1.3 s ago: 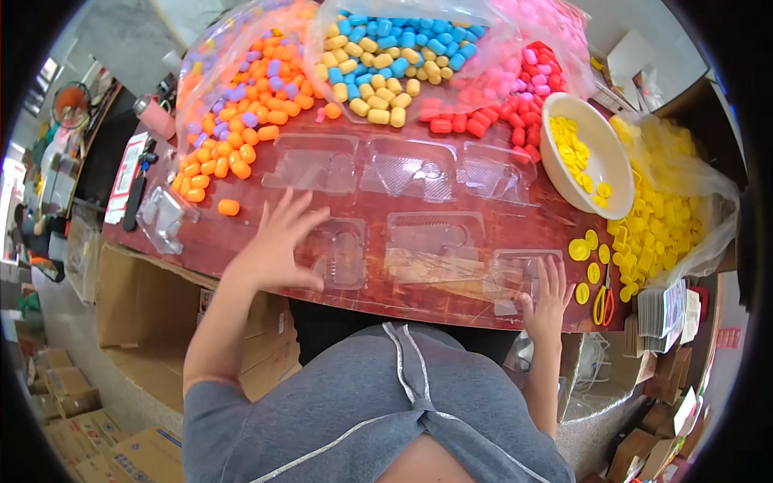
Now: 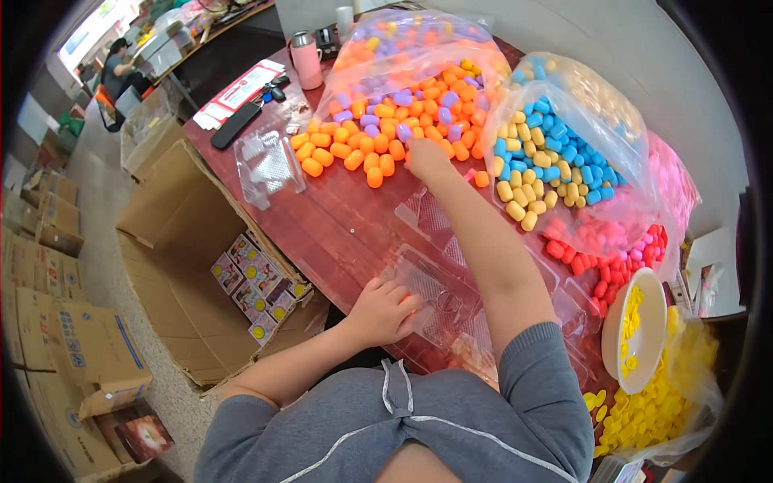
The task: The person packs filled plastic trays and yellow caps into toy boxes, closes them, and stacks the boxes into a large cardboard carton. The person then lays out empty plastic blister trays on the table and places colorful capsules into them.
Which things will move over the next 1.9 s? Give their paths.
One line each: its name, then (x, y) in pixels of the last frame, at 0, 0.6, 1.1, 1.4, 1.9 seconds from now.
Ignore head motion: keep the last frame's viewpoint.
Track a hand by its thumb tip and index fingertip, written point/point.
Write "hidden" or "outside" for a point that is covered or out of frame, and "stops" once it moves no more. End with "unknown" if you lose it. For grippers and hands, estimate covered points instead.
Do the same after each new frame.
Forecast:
orange capsule: (408, 156) (429, 225) stops
purple capsule: (405, 133) (405, 133) (404, 133) (403, 133) (447, 215)
left hand: (412, 312)/(417, 299) (424, 297)/(422, 283) (383, 129)/(384, 139) (380, 131)/(378, 130) (377, 132)/(373, 121)
right hand: (407, 162)/(410, 149) (442, 227)/(439, 216) (403, 136)/(407, 123) (403, 134)/(408, 121) (451, 216)/(452, 206)

